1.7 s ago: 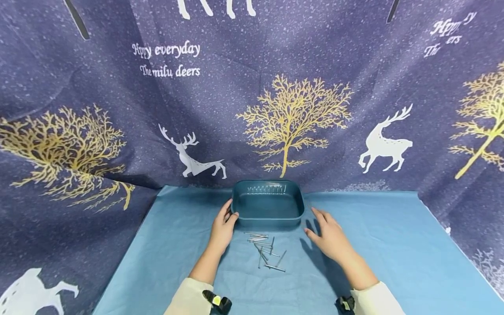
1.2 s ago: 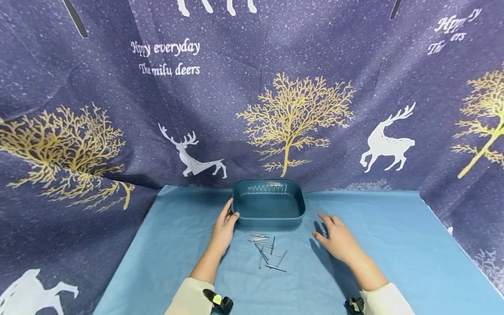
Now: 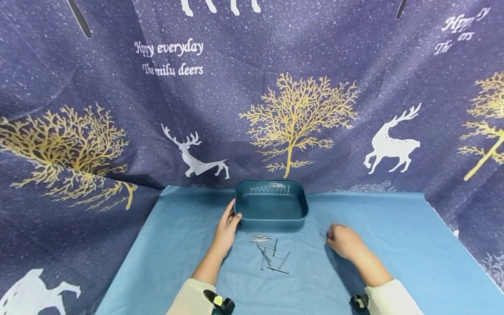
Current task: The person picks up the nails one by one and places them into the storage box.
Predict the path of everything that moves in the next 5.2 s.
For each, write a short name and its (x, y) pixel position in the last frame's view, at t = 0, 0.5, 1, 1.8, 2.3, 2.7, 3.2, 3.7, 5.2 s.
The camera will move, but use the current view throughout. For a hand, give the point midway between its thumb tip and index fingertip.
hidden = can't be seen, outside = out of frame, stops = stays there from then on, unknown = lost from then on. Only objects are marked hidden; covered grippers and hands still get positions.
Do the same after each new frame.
small metal nail: (323, 234) (323, 235) (321, 231) (319, 231) (317, 227) (314, 223) (310, 217) (307, 212) (299, 207)
right hand: (329, 242) (327, 241) (325, 238) (322, 233) (319, 231) (317, 227) (314, 223) (311, 219) (299, 210)

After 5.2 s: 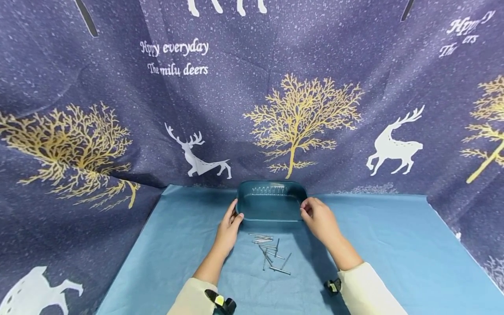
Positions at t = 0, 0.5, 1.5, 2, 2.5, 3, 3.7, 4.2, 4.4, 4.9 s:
small metal nail: (302, 208) (301, 208) (284, 214) (276, 218) stops
right hand: (301, 211) (300, 209) (297, 209) (295, 213) (293, 217) (291, 221) (286, 229) (284, 236) (283, 237) (281, 241)

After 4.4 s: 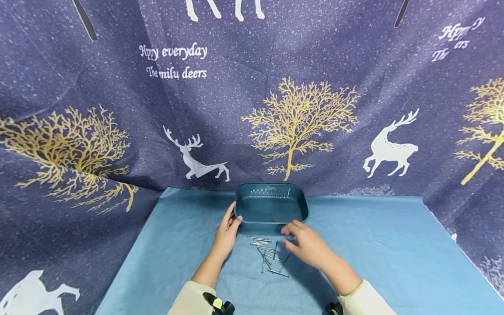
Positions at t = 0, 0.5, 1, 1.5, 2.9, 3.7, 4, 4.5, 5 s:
right hand: (281, 239) (279, 243) (277, 253) (278, 261) (280, 261) (281, 257) (282, 256) (282, 252) (283, 249)

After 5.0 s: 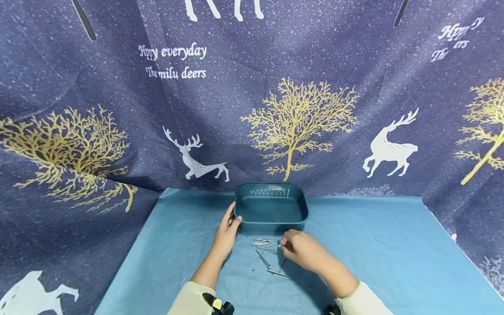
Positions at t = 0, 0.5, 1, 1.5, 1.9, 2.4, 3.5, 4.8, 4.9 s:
long silver nail: (278, 244) (275, 242) (277, 234) (279, 228) (281, 223) (284, 216) hidden hidden hidden
right hand: (282, 249) (282, 247) (285, 241) (288, 236) (288, 231) (291, 223) (291, 214) (288, 230) (287, 232)

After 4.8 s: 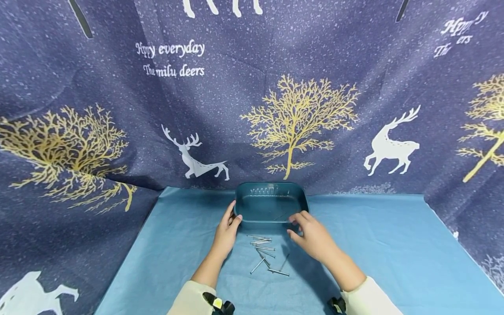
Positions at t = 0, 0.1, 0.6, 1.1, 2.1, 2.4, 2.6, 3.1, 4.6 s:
right hand: (288, 229) (287, 231) (286, 241) (285, 246) (287, 262) (288, 265) (289, 266) (291, 266) (289, 258)

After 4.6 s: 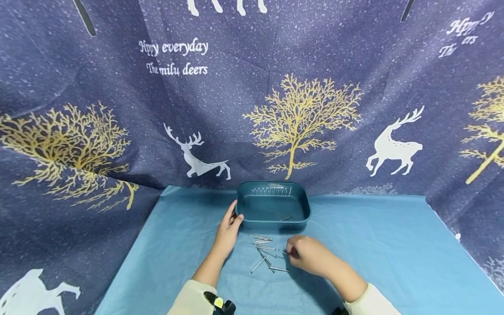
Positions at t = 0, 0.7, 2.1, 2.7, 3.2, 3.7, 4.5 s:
thin silver nail: (283, 252) (289, 244) (291, 227) (294, 219) (295, 211) (296, 206) hidden
right hand: (291, 258) (291, 248) (294, 234) (294, 225) (297, 216) (297, 212) (298, 208)

